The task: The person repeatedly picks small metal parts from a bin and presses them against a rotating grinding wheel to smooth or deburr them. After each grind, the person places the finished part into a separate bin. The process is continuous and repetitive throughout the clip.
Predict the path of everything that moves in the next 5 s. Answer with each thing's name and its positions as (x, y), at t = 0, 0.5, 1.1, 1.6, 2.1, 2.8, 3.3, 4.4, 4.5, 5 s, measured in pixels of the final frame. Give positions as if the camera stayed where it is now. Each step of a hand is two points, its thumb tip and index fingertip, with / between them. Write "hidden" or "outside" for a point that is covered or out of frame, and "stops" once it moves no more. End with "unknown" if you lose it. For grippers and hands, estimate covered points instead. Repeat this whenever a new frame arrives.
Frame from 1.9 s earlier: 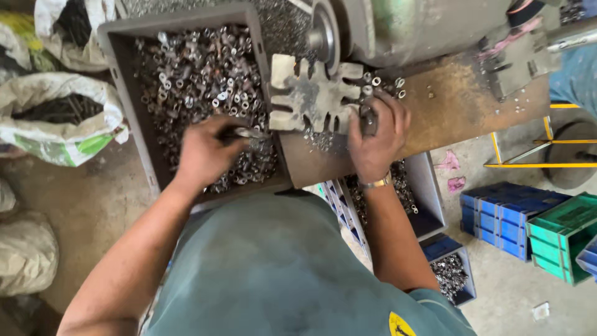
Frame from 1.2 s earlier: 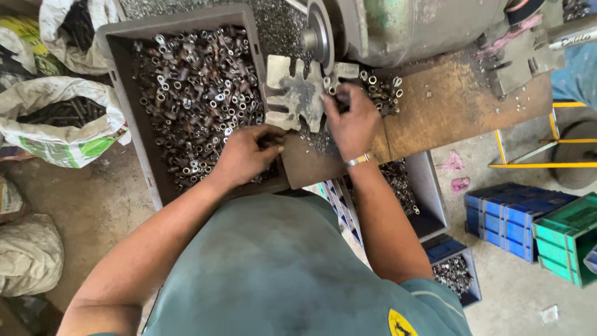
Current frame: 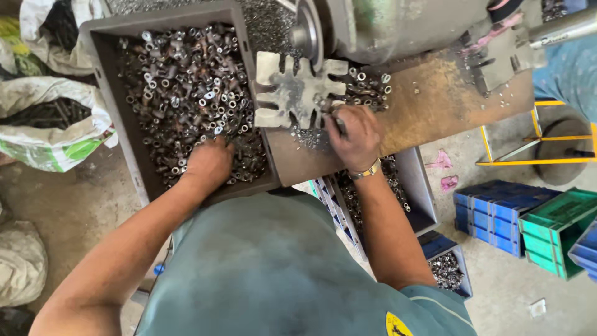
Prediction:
small metal eyelet part: hidden (267, 146) (329, 82) (325, 80) (308, 83) hidden hidden hidden hidden hidden
small metal eyelet part: hidden hidden hidden hidden hidden (277, 140) (327, 83) (341, 94) (364, 95) hidden
left hand: (226, 153)/(226, 151) (272, 148)/(267, 133) (263, 163)/(260, 150) (248, 159)/(246, 145) (235, 159)/(233, 147) (270, 144)/(269, 129) (243, 173)/(242, 157) (229, 163)/(231, 156) (231, 158)/(229, 152) (254, 137)/(251, 120)
right hand: (333, 113)/(344, 111) (278, 158)/(287, 143) (319, 85)/(335, 84) (318, 83)/(336, 81) (306, 91)/(320, 88) (282, 153)/(292, 134) (319, 87)/(333, 84) (331, 90)/(345, 86) (347, 98)/(360, 93) (305, 112)/(319, 102)

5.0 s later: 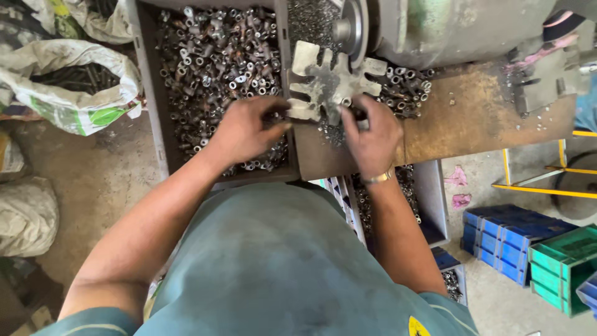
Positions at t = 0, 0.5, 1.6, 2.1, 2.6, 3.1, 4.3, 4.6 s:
small metal eyelet part: (350, 105) (358, 78) hidden hidden hidden hidden hidden hidden
small metal eyelet part: hidden hidden (311, 136) (355, 79) (362, 74) (324, 112) hidden hidden
left hand: (282, 127)/(281, 109) (206, 138)/(206, 136) (299, 131)/(293, 130) (245, 164)/(237, 152) (224, 151)/(213, 141) (238, 145)/(225, 134) (281, 147)/(281, 132) (266, 145)/(266, 130)
right hand: (337, 110)/(353, 101) (350, 82)/(368, 83) (301, 143)/(317, 123) (344, 83)/(364, 84) (351, 77)/(374, 76) (321, 119)/(334, 120) (349, 85)/(362, 82) (353, 82)/(369, 80)

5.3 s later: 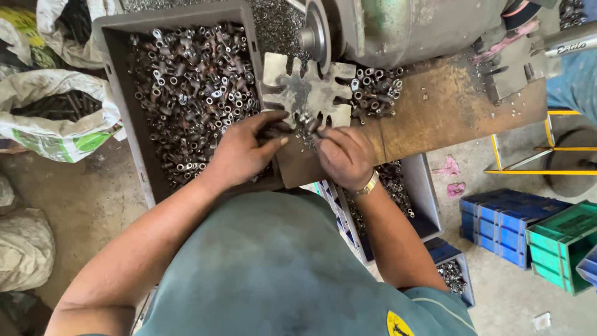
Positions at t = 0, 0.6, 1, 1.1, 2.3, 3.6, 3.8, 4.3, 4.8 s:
small metal eyelet part: (312, 128) (298, 154) hidden hidden hidden hidden hidden hidden hidden
small metal eyelet part: hidden hidden hidden (277, 144) (310, 151) (371, 119) hidden hidden hidden
left hand: (285, 140)/(286, 114) (297, 140)/(287, 143) (281, 124)/(280, 129) (283, 118)/(281, 136) (300, 159)/(305, 143) (225, 122)/(222, 111) (180, 115)/(163, 98) (186, 114)/(176, 108) (210, 125)/(214, 106)
right hand: (316, 136)/(322, 138) (304, 172)/(304, 166) (367, 107)/(391, 102) (380, 99)/(402, 92) (315, 155)/(320, 138) (365, 123)/(371, 110) (380, 97)/(391, 83) (362, 97)/(362, 84) (360, 113)/(365, 104)

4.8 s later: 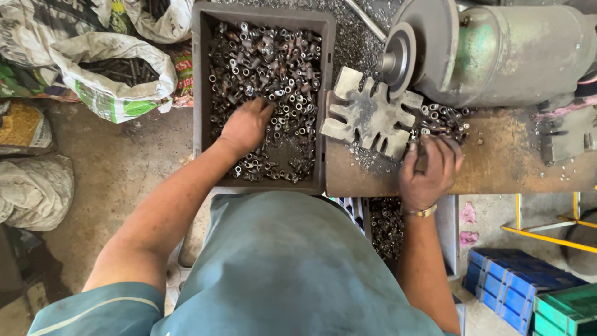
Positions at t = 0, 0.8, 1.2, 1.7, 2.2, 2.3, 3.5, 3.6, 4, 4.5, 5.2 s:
small metal eyelet part: hidden (391, 129) (391, 110) (400, 107) (417, 147) hidden hidden hidden hidden hidden hidden
small metal eyelet part: hidden hidden hidden hidden (310, 155) (343, 159) (392, 103) (382, 102) hidden hidden hidden
small metal eyelet part: hidden hidden hidden hidden hidden hidden hidden hidden (329, 163) (390, 108) (385, 103)
left hand: (264, 122)/(272, 105) (297, 148)/(282, 134) (261, 176)/(254, 164) (256, 173)/(254, 161) (308, 155)/(307, 148) (332, 156)/(336, 147) (262, 170)/(265, 162) (267, 170)/(269, 158) (323, 159)/(336, 143) (324, 172)/(329, 156) (290, 180)/(288, 171)
right hand: (416, 144)/(424, 137) (382, 134)/(398, 122) (384, 113)/(399, 115) (390, 107)/(410, 110) (392, 143)/(408, 133) (347, 165)/(365, 149) (379, 103)/(399, 104) (378, 110)/(399, 109) (337, 178)/(352, 156) (380, 110)/(398, 110) (376, 109)/(392, 110)

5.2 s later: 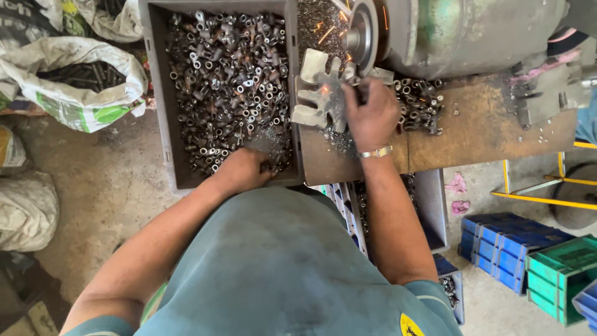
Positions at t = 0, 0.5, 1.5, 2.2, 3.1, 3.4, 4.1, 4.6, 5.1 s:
small metal eyelet part: (355, 82) (401, 120) hidden hidden hidden hidden hidden hidden hidden
small metal eyelet part: hidden hidden (264, 131) (371, 99) (347, 83) (356, 110) hidden hidden hidden
small metal eyelet part: hidden hidden hidden hidden hidden hidden (348, 105) (363, 84) (381, 95)
left hand: (270, 172)/(268, 162) (253, 126)/(251, 121) (274, 135)/(269, 128) (271, 158)/(271, 144) (264, 136)/(261, 123) (263, 124)/(263, 105) (293, 113)/(283, 108) (260, 129)/(248, 119) (261, 123)/(251, 118)
right hand: (347, 89)/(363, 88) (387, 111)/(403, 108) (346, 133)/(356, 116) (361, 101)/(381, 91) (347, 92)/(362, 90) (359, 115)/(374, 112) (341, 112)/(357, 106) (356, 88)/(376, 89) (367, 95)/(385, 94)

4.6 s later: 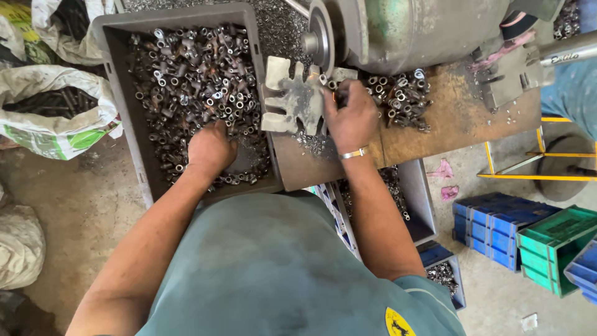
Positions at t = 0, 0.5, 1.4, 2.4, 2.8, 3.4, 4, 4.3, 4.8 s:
small metal eyelet part: (330, 84) (348, 93) hidden hidden hidden hidden hidden hidden hidden
small metal eyelet part: hidden hidden (330, 87) (330, 114) hidden hidden hidden hidden hidden
small metal eyelet part: hidden hidden hidden hidden (270, 135) (337, 87) (335, 87) (334, 82) (371, 112)
left hand: (236, 139)/(223, 130) (236, 133)/(225, 129) (270, 155)/(269, 144) (267, 154)/(261, 135) (262, 136)/(260, 130) (234, 154)/(226, 147) (218, 143)/(216, 140) (218, 143)/(216, 140) (223, 141)/(217, 137)
right hand: (324, 89)/(344, 88) (334, 95)/(352, 92) (323, 94)/(340, 90) (331, 115)/(345, 112) (289, 151)/(303, 131) (326, 92)/(346, 87) (328, 92)/(347, 91) (326, 87)/(348, 83) (348, 100)/(360, 97)

